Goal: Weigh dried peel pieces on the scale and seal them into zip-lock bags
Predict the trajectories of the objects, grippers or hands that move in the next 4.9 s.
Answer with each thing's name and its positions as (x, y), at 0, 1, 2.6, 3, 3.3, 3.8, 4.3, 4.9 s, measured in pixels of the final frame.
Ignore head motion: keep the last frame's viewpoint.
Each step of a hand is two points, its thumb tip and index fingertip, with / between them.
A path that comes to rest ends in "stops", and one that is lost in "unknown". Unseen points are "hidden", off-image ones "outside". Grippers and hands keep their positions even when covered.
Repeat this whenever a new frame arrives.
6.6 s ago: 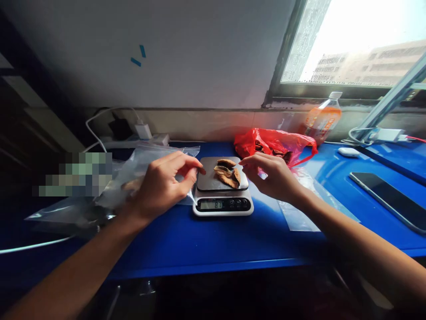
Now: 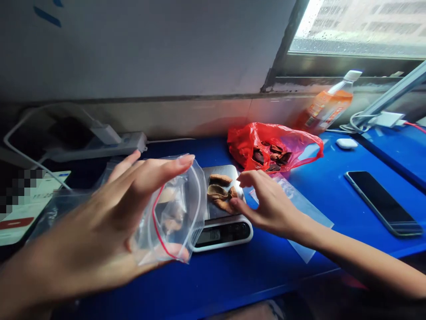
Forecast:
clear zip-lock bag: (170, 213) (179, 208) (164, 208) (151, 215) (162, 214) (176, 212) (161, 189) (209, 216)
small brown dried peel: (234, 192) (178, 209) (156, 214) (133, 230) hidden hidden hidden hidden
long tan dried peel: (222, 202) (222, 202) (184, 196) (144, 212) hidden hidden hidden (218, 241)
curved dried peel with dark side: (220, 180) (220, 180) hidden (211, 193) (212, 192) (217, 199) (162, 197) (233, 240)
left hand: (183, 231)/(180, 160) (192, 230)/(178, 168) (181, 232)/(136, 171) (175, 234)/(117, 177) unknown
right hand: (235, 198)/(236, 188) (219, 210)/(215, 203) (199, 192)/(191, 189) (221, 186)/(218, 179) (219, 195)/(220, 197) (223, 209)/(224, 198) (172, 243)/(178, 227) (243, 181)/(237, 173)

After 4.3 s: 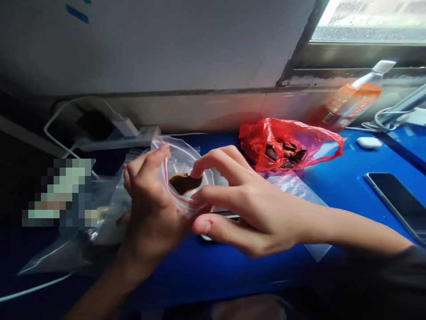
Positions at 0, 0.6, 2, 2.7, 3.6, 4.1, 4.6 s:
clear zip-lock bag: (178, 178) (234, 218) hidden hidden (155, 243) (151, 199) (141, 205)
long tan dried peel: hidden (233, 226) (245, 294) outside hidden hidden hidden
curved dried peel with dark side: (184, 183) (246, 224) (266, 290) outside hidden hidden hidden
left hand: (214, 196)/(172, 151) (195, 165)/(186, 160) (185, 255)/(176, 243) (239, 277)/(243, 274) unknown
right hand: (193, 225)/(197, 213) (261, 172)/(255, 164) (287, 212)/(282, 211) unknown

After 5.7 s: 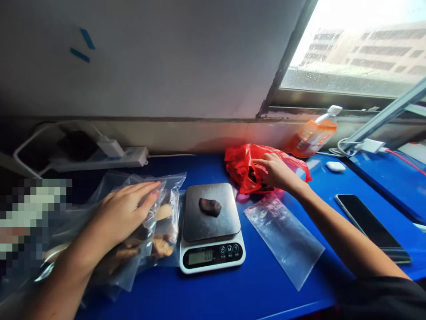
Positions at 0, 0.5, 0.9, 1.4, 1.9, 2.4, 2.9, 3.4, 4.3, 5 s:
curled orange-brown dried peel: hidden hidden hidden hidden (239, 189) (219, 193) stops
left hand: (157, 190)/(161, 183) (156, 190)/(160, 183) (158, 189)/(162, 182) (155, 190)/(160, 182) (154, 192)/(159, 183) (154, 194)/(160, 184) (155, 194)/(161, 185) (154, 195)/(162, 186) (204, 210)/(205, 205) (284, 189)/(283, 187)
right hand: (261, 167)/(254, 166) (259, 170)/(255, 169) (262, 164)/(257, 165) (262, 167)/(260, 164) (244, 200)/(243, 194) (265, 178)/(261, 176) (244, 164)/(246, 166) unknown

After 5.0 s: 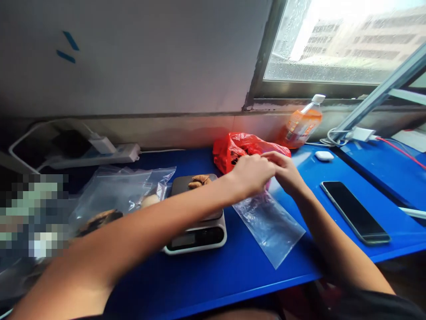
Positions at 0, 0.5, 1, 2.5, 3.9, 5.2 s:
clear zip-lock bag: (269, 228) (269, 228) (269, 228) (270, 227) (264, 233) (237, 263)
red plastic bag of peels: (246, 151) (253, 156) (248, 160) stops
left hand: (262, 178)/(263, 177) (227, 165)/(224, 169) (243, 160)/(239, 164) (189, 208)/(192, 199) (254, 164)/(251, 162) (165, 219)/(183, 204)
right hand: (263, 166)/(259, 162) (254, 165)/(244, 164) (261, 162)/(259, 164) (246, 200)/(243, 200) (250, 196)/(248, 199) (239, 215)/(243, 220)

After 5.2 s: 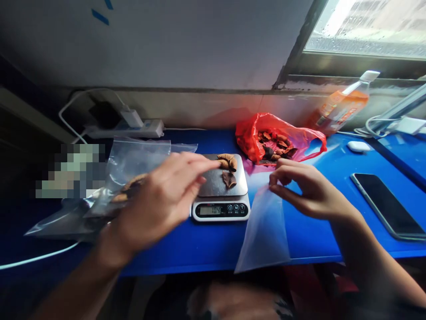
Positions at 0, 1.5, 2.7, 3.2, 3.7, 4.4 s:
clear zip-lock bag: (265, 231) (132, 205) (168, 176) (184, 175) (195, 177) (167, 176)
curled orange-brown dried peel: (227, 162) hidden (224, 161) (220, 162) (211, 158) (161, 183)
small dark curled dried peel: (229, 180) (229, 180) (229, 180) (226, 168) (213, 161) hidden
left hand: (201, 183)/(218, 172) (150, 153)/(140, 112) (197, 181)/(188, 130) (200, 177)/(201, 139) (211, 185)/(209, 141) (199, 153)/(201, 121)
right hand: (269, 189)/(274, 195) (170, 168)/(180, 176) (226, 152)/(225, 154) (219, 162)/(227, 163) (203, 173)/(202, 165) (200, 164)/(184, 164)

